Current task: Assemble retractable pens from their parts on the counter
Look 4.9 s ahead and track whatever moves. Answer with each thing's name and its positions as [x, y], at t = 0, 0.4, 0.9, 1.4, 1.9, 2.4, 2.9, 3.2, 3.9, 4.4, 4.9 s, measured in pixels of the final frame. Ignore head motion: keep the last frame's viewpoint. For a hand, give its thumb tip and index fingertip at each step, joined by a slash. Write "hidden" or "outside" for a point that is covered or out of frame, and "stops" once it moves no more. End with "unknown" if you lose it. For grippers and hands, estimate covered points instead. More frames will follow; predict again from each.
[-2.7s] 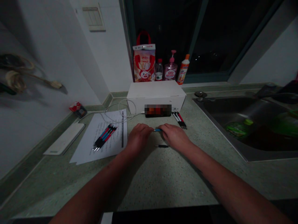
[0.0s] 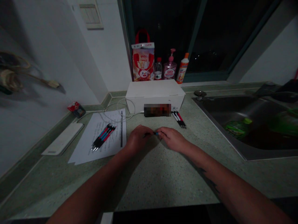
blue pen barrel: [158, 134] [157, 132] [159, 133] [159, 133] [158, 132] [160, 130] [159, 129] [162, 129] stops
black pen grip tip: [152, 133] [151, 133] [150, 133] [150, 133] [150, 132] [150, 130] [150, 129] [155, 134] [158, 138] [158, 136] [161, 140]
left hand: [150, 134]/[153, 135] [150, 135]/[154, 136] [150, 134]/[154, 135] [150, 133]/[153, 134] [150, 133]/[153, 134] [150, 131]/[151, 131] [149, 131]/[150, 130] [154, 138]/[152, 137] [158, 143]/[156, 143] [158, 141]/[155, 140] [161, 147]/[159, 146]
right hand: [158, 134]/[156, 135] [157, 135]/[155, 136] [157, 135]/[156, 135] [157, 135]/[156, 133] [158, 134]/[156, 134] [160, 132]/[159, 132] [160, 130]/[159, 128] [164, 121]/[167, 117] [160, 125]/[161, 114] [163, 121]/[166, 110] [160, 124]/[162, 117]

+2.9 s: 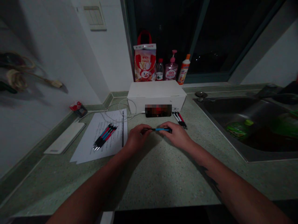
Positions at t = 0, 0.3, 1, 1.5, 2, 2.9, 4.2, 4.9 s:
blue pen barrel: [160, 129] [163, 129] [164, 132] [163, 129] [163, 131] [182, 111] [182, 117] [183, 117]
black pen grip tip: [151, 129] [155, 134] [158, 138] [158, 136] [162, 140] hidden hidden hidden
red pen barrel: [112, 132] [112, 132] [112, 132] [112, 132] [112, 132] [112, 132] hidden [156, 132]
left hand: [150, 131]/[150, 130] [155, 138]/[152, 137] [158, 143]/[156, 143] [159, 141]/[156, 141] [162, 147]/[160, 146] [158, 141]/[159, 137] [114, 130]/[113, 131] [154, 138]/[155, 135]
right hand: [161, 130]/[160, 129] [165, 121]/[167, 117] [161, 125]/[162, 115] [164, 121]/[167, 110] [161, 125]/[162, 117] [182, 115]/[181, 110] [179, 118]/[182, 116] [157, 134]/[155, 134]

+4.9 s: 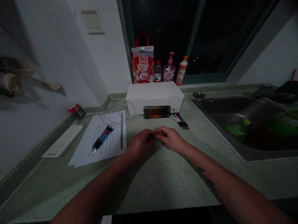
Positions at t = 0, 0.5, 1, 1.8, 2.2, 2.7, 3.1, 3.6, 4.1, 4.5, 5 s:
red pen barrel: [155, 134] [156, 131] [156, 132] [156, 133] [157, 133] [167, 122] [167, 119] [155, 133] [162, 124] [158, 132] [156, 133]
black pen grip tip: hidden [146, 133] [146, 132] [147, 133] [148, 133] [141, 128] [154, 145] [154, 148] stops
thin white ink refill: hidden hidden hidden hidden hidden [153, 124] [166, 146] [166, 149] stops
left hand: [153, 139]/[154, 136] [149, 134]/[151, 132] [149, 133]/[151, 132] [149, 134]/[152, 133] [149, 135]/[152, 133] [144, 130]/[146, 127] [154, 147]/[157, 147] [156, 134]/[157, 135] [150, 133]/[152, 132] [151, 138]/[153, 136] [148, 138]/[150, 137]
right hand: [156, 135]/[154, 135] [159, 129]/[161, 133] [159, 128]/[160, 132] [157, 133]/[157, 134] [157, 134]/[155, 134] [167, 123]/[165, 122] [166, 122]/[165, 121] [157, 132]/[155, 132] [161, 127]/[159, 125] [158, 133]/[157, 131] [160, 133]/[158, 132]

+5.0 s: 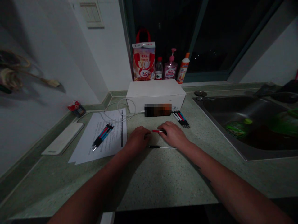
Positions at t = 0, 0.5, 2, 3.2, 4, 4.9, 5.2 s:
black pen grip tip: [155, 147] [155, 147] hidden [160, 138] [157, 130] [157, 132] [158, 136]
left hand: [149, 137]/[151, 135] [151, 135]/[153, 136] [146, 133]/[149, 132] [146, 134]/[146, 132] [151, 132]/[152, 134] [152, 133]/[153, 133] [143, 132]/[145, 131]
right hand: [160, 132]/[159, 130] [159, 132]/[157, 131] [163, 130]/[162, 131] [156, 141]/[155, 137] [158, 132]/[159, 133] [156, 133]/[154, 133] [156, 139]/[155, 137]

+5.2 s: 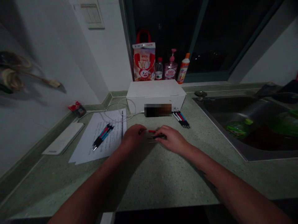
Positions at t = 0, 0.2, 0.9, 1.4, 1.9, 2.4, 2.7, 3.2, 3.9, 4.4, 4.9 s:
black pen grip tip: [158, 137] [158, 144] [159, 148] [158, 134] [158, 133] [157, 131] [157, 131] [156, 132] [160, 142] [163, 149] [163, 149]
left hand: [143, 132]/[146, 132] [140, 134]/[143, 135] [141, 135]/[144, 136] [152, 135]/[152, 135] [153, 134]/[153, 134] [152, 133]/[152, 133] [152, 133]/[152, 132] [151, 133]/[152, 133] [155, 143]/[157, 143] [149, 138]/[151, 139] [145, 138]/[146, 140]
right hand: [157, 139]/[155, 138] [155, 149]/[153, 147] [157, 151]/[156, 149] [157, 137]/[157, 135] [157, 135]/[156, 131] [158, 133]/[158, 134] [158, 133]/[158, 134] [157, 134]/[157, 134] [159, 133]/[159, 135] [161, 142]/[160, 142] [163, 141]/[162, 141]

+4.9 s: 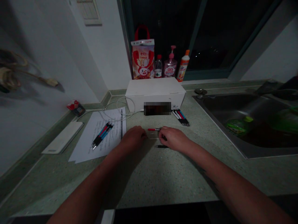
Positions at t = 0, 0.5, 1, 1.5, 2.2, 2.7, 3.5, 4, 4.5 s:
red pen barrel: [153, 129] [153, 129] [154, 129] [155, 130] [155, 129] [155, 127] [153, 127] [155, 127] [159, 125]
left hand: [144, 136]/[145, 138] [146, 138]/[148, 140] [150, 134]/[154, 132] [151, 134]/[151, 136] [147, 133]/[147, 136] [145, 133]/[148, 134] [145, 126]/[147, 125] [148, 129]/[150, 126] [149, 136]/[150, 138]
right hand: [162, 138]/[161, 139] [161, 138]/[160, 139] [159, 132]/[157, 131] [160, 131]/[158, 130] [161, 130]/[160, 129] [162, 129]/[160, 129] [160, 129]/[156, 127] [159, 130]/[157, 128] [164, 124]/[163, 122]

